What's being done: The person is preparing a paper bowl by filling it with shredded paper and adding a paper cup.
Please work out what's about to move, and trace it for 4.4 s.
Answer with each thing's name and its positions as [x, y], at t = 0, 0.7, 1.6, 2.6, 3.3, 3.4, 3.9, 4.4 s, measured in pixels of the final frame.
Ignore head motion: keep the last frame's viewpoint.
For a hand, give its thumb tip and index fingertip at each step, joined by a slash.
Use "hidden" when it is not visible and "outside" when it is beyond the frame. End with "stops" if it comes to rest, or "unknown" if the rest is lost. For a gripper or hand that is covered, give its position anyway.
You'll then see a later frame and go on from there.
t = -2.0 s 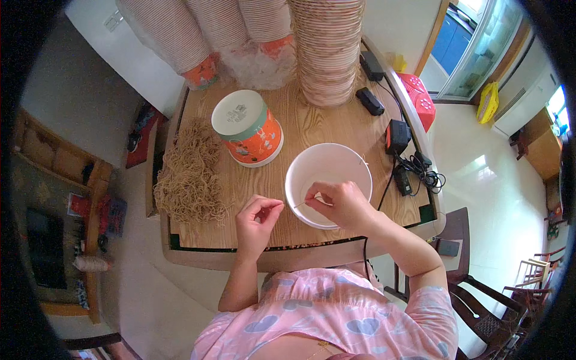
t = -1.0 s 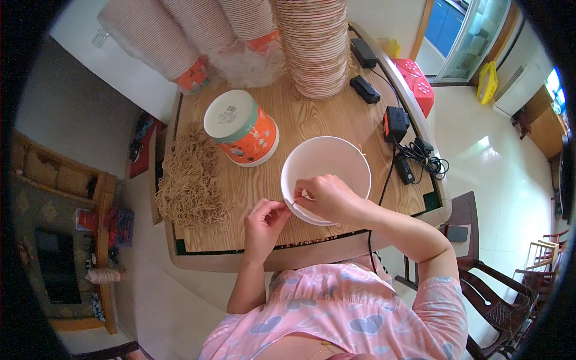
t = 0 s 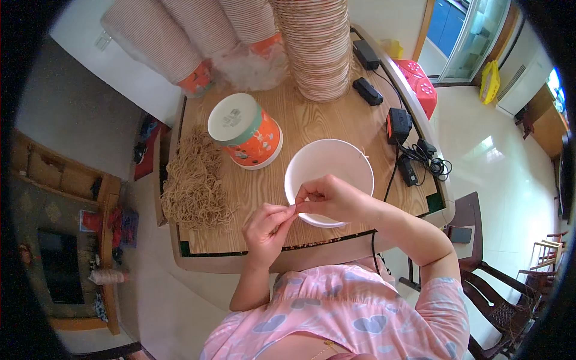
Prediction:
left hand: [293, 214]/[292, 207] [282, 209]/[286, 218] [289, 211]/[288, 207] [291, 212]/[290, 207] [287, 211]/[283, 204] [292, 213]/[287, 204] [294, 212]/[291, 207] [292, 210]/[288, 203]
right hand: [298, 211]/[298, 208] [295, 216]/[293, 207] [304, 204]/[307, 199] [303, 205]/[305, 200] [304, 201]/[303, 195] [303, 203]/[301, 199] stops

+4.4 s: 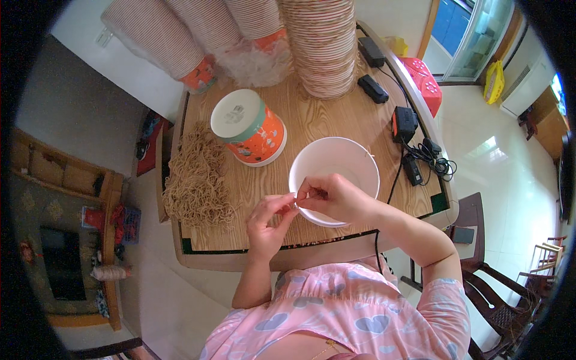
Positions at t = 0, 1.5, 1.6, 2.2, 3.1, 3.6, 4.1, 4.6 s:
piece of brown twine: [296, 201] [315, 194] [314, 195] [318, 199] [298, 193] [313, 196] [301, 204] [299, 205]
left hand: [296, 209]/[292, 201] [309, 207]/[310, 202] [309, 207]/[310, 202] [312, 208]/[314, 204] [294, 196]/[293, 195] [287, 205]/[284, 201] [295, 211]/[290, 205] [297, 212]/[292, 207]
right hand: [302, 206]/[304, 202] [319, 192]/[318, 180] [319, 196]/[318, 184] [322, 192]/[332, 192] [308, 198]/[308, 190] [313, 199]/[312, 195] [311, 203]/[312, 198] [309, 203]/[309, 199]

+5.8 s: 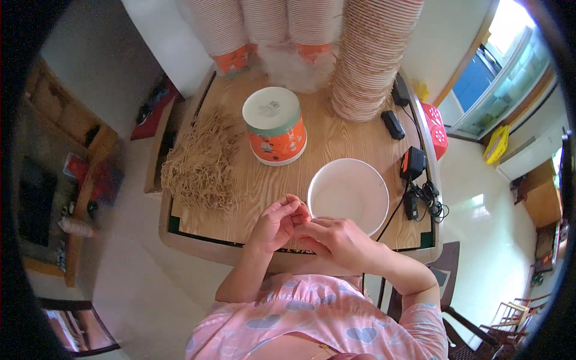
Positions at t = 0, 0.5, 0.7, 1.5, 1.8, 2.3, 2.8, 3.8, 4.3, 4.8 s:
paper bowl with white inside: [347, 198] [347, 198] [347, 198] [344, 200] [346, 200] [345, 205] [354, 215] [355, 233] stops
piece of brown twine: [306, 219] [312, 210] [311, 206] [312, 200] [313, 200] [310, 202] [321, 193] [329, 198] [327, 198] [330, 192]
left hand: [293, 202]/[296, 205] [297, 194]/[302, 198] [304, 198]/[307, 201] [310, 201]/[307, 201] [311, 202]/[307, 201] [311, 205]/[308, 191] [321, 205]/[321, 188] [322, 211]/[321, 203] [317, 208]/[320, 202] [324, 206]/[331, 197]
right hand: [307, 250]/[303, 240] [306, 255]/[301, 248] [319, 218]/[315, 211] [313, 207]/[312, 200] [315, 207]/[313, 201] [318, 202]/[318, 197] [326, 195]/[328, 191] [333, 192]/[332, 190] [333, 191]/[332, 189] [334, 186]/[334, 186]

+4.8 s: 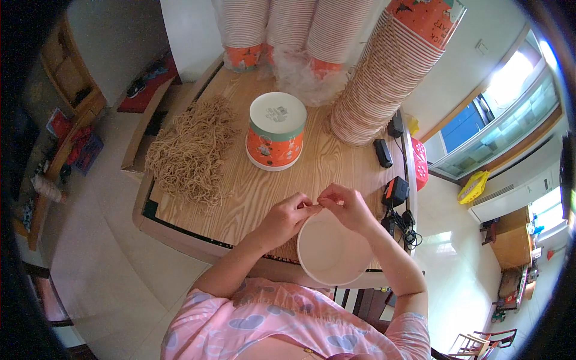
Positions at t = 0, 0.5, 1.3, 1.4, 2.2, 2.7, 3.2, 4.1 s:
piece of brown twine: [320, 205] [316, 210] [307, 211] [307, 211] [304, 212] stops
left hand: [312, 217]/[320, 210] [310, 215]/[311, 209] [303, 205]/[304, 208] [302, 205]/[304, 209] [302, 207]/[303, 210] [301, 204]/[302, 205] [301, 207]/[302, 205] [296, 200]/[297, 202]
right hand: [324, 200]/[323, 200] [320, 206]/[320, 204] [313, 211]/[316, 207] [312, 212]/[316, 208] [306, 215]/[313, 207] stops

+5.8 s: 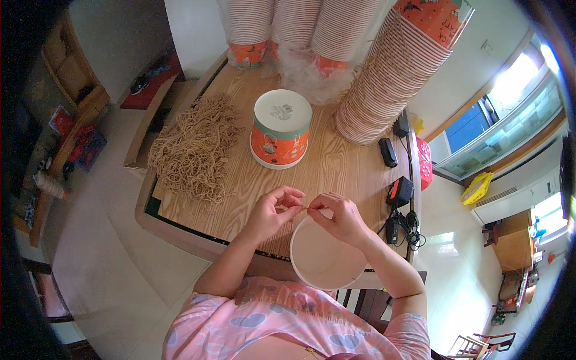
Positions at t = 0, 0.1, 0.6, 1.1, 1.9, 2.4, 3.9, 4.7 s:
left hand: [299, 207]/[301, 197] [300, 208]/[302, 197] [302, 209]/[303, 196] [302, 206]/[300, 193] [303, 210]/[302, 207] stops
right hand: [313, 213]/[314, 209] [312, 213]/[314, 209] [313, 210]/[314, 205] [313, 212]/[315, 207] [315, 210]/[316, 206] [313, 210]/[314, 206] [320, 202]/[316, 196] [318, 207]/[316, 202]

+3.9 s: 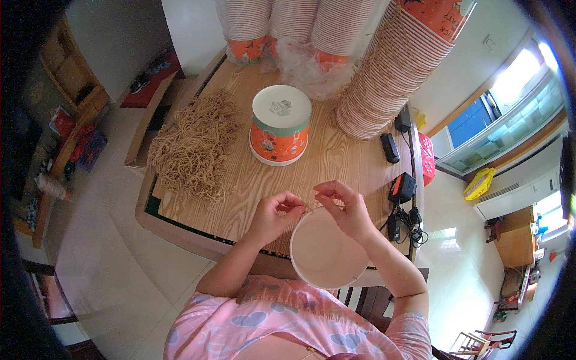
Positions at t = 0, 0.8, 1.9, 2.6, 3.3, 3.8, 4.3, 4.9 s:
right hand: [321, 199]/[317, 193] [319, 205]/[317, 199] [316, 205]/[321, 195] [316, 207]/[317, 201] [313, 210]/[313, 204] [314, 211]/[316, 202] [314, 203]/[317, 196] [315, 210]/[316, 207]

